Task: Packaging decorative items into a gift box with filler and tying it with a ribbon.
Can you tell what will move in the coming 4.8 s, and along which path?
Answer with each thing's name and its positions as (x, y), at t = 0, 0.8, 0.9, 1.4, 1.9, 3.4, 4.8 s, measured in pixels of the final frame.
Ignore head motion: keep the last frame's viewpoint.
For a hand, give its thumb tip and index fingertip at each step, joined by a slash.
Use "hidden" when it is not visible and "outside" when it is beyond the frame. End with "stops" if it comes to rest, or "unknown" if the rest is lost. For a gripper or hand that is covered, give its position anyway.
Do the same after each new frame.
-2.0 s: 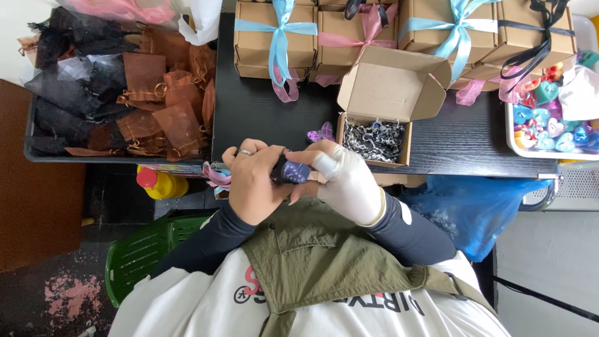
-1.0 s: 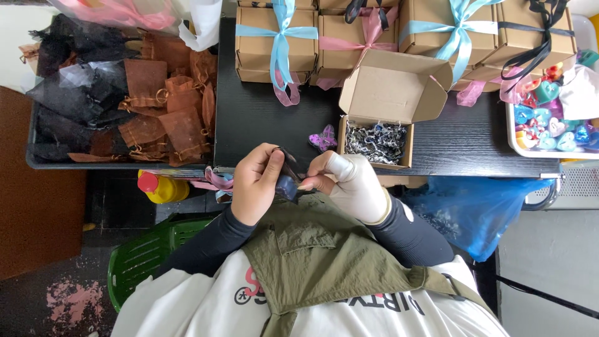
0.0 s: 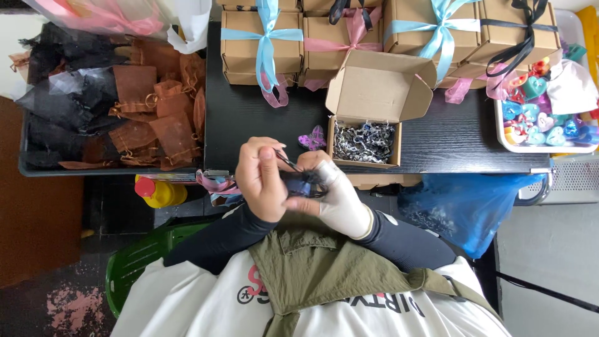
blue heart ornament: (299, 187) (379, 132) (363, 140) (358, 141) (355, 142) (358, 127) (358, 127)
black organza pouch: (303, 184) (382, 133) (366, 140) (353, 137) (351, 138) (356, 124) (356, 124)
purple butterfly ornament: (312, 139) (312, 139) (312, 139) (312, 139) (312, 139) (354, 169) (396, 177)
black organza pouch: hidden hidden hidden hidden hidden (317, 166) (373, 142)
left hand: (266, 148)/(275, 149) (335, 170)/(335, 159) (340, 172)/(342, 159) (328, 169)/(340, 160) (329, 168)/(340, 157) (340, 200)/(326, 139) (372, 167)/(374, 148)
right hand: (287, 209)/(297, 172) (376, 143)/(386, 118) (365, 147)/(368, 126) (351, 142)/(353, 124) (353, 138)/(354, 127) (351, 190)/(352, 144) (409, 202)/(390, 161)

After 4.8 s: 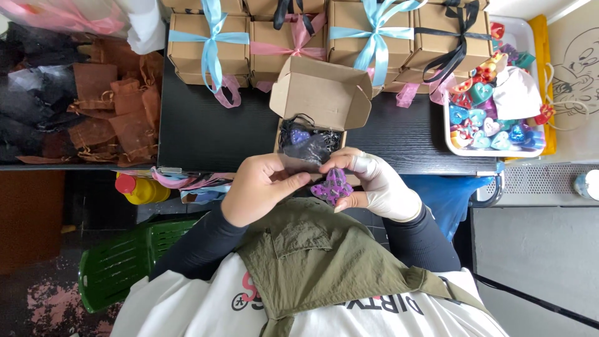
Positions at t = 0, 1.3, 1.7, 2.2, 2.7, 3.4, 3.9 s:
purple butterfly ornament: (331, 187) (334, 208) (327, 195) (345, 185) (325, 182) (307, 171) (311, 168)
black organza pouch: (307, 154) (305, 194) (310, 185) (301, 181) (309, 179) (304, 175) (307, 173)
left hand: (306, 178)/(312, 158) (307, 245)/(314, 153) (316, 209)/(320, 157) (317, 191)/(301, 165) (314, 188)/(306, 164) (332, 195)/(318, 171) (330, 196)/(321, 149)
right hand: (337, 213)/(323, 172) (346, 236)/(329, 192) (331, 227)/(329, 176) (347, 216)/(349, 172) (328, 208)/(330, 161) (311, 210)/(320, 169) (314, 191)/(320, 184)

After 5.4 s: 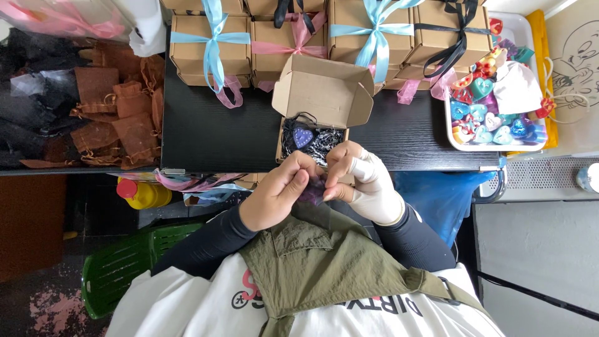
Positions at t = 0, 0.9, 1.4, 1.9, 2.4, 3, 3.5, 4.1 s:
purple butterfly ornament: (312, 190) (320, 196) (316, 189) (288, 191) (292, 194) (345, 143) (323, 163) (324, 166)
black organza pouch: (313, 185) (320, 192) (319, 180) (291, 183) (296, 190) (352, 142) (329, 158) (331, 152)
left hand: (305, 172)/(313, 175) (322, 195)/(316, 186) (318, 172)/(335, 170) (286, 143)/(301, 152) (286, 145)/(298, 150) (306, 148)/(302, 144) (311, 177)/(302, 174) (317, 165)/(314, 157)
right hand: (322, 198)/(331, 181) (328, 201)/(344, 184) (322, 189)/(344, 180) (307, 227)/(323, 207) (340, 258)/(340, 228) (359, 146)/(363, 138) (331, 157)/(339, 154) (328, 160)/(343, 143)

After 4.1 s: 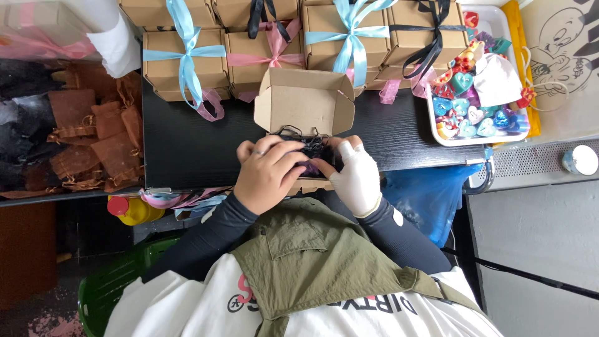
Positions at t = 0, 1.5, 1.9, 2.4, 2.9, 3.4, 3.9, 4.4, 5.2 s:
blue heart ornament: (282, 146) (282, 146) (282, 146) (282, 146) (285, 166) (279, 176) hidden hidden hidden
black organza pouch: (289, 137) (289, 137) (289, 137) (289, 137) (283, 165) (277, 175) hidden hidden hidden
purple butterfly ornament: (309, 168) (308, 164) (308, 164) (308, 164) (311, 175) (311, 182) hidden hidden hidden
black organza pouch: (314, 154) (311, 159) (311, 159) (311, 159) (315, 172) (316, 178) hidden hidden hidden
cardboard gift box with filler: (302, 136) (303, 138) (301, 138) (301, 140) (301, 167) (301, 175) (306, 180) (314, 175) (300, 165)
left hand: (302, 168)/(299, 161) (281, 161)/(272, 144) (281, 168)/(271, 138) (293, 191)/(251, 127) (286, 195)/(256, 126) (279, 200)/(262, 138) (286, 219)/(278, 164) (301, 203)/(273, 145) (280, 185)/(274, 184)
right hand: (313, 162)/(326, 145) (311, 194)/(314, 186) (294, 191)/(309, 145) (345, 144)/(359, 123) (340, 203)/(344, 132) (332, 232)/(350, 138) (332, 209)/(345, 165) (330, 188)/(367, 130) (321, 184)/(332, 179)

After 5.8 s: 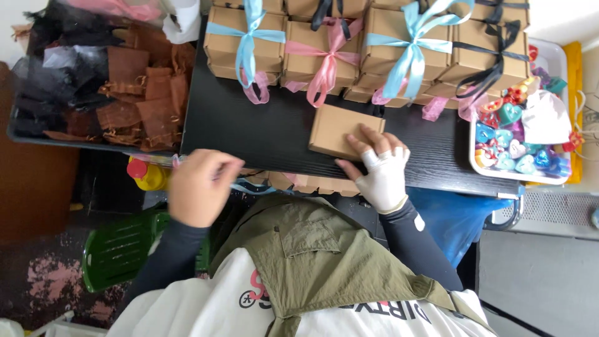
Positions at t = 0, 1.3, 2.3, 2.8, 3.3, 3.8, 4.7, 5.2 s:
sheer pink ribbon: hidden (188, 171) (183, 169) (168, 176) (249, 210) (309, 187) (302, 161) (294, 210)
left hand: (239, 165)/(231, 164) (183, 167)/(172, 173) (171, 163)/(168, 163) (153, 193)/(147, 193) (251, 219)/(245, 212) (284, 184)/(291, 168) (217, 179)/(236, 177) (235, 212)/(252, 218)
right hand: (338, 167)/(348, 138) (341, 158)/(349, 136) (342, 157)/(349, 136) (343, 157)/(349, 136) (317, 186)/(315, 178) (329, 193)/(330, 186) (407, 215)/(414, 171) (337, 157)/(358, 104)

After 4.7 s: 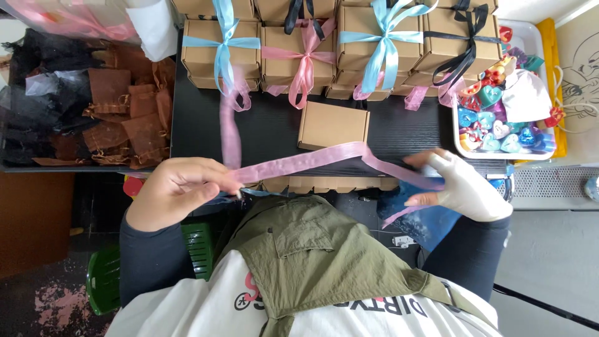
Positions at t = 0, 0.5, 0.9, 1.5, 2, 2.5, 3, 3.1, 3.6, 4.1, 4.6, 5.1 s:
cardboard gift box with filler: (334, 127) (331, 127) (343, 141) (298, 156) (290, 170) (309, 149) (323, 154) stops
sheer pink ribbon: (299, 163) (297, 212) (312, 187) (321, 178) (329, 169) (336, 145) (344, 152) (346, 151) (342, 154) (355, 170) (358, 151) (372, 151)
left hand: (218, 189)/(236, 185) (240, 220)/(257, 224) (273, 184)/(290, 179) (285, 157)/(284, 144) (269, 154)/(286, 136) (297, 138)/(285, 112) (288, 163)/(269, 144) (275, 159)/(262, 155) (285, 139)/(297, 113) (349, 196)/(364, 116) (319, 198)/(349, 131) (320, 195)/(342, 146)
right hand: (408, 205)/(410, 161) (333, 156)/(348, 101) (345, 166)/(364, 122) (320, 197)/(344, 135) (336, 169)/(339, 185) (346, 144)/(343, 154) (357, 152)/(372, 153) (361, 152)/(370, 139) (325, 170)/(328, 130) (347, 142)/(330, 143) (394, 140)/(370, 136) (415, 160)/(422, 123)

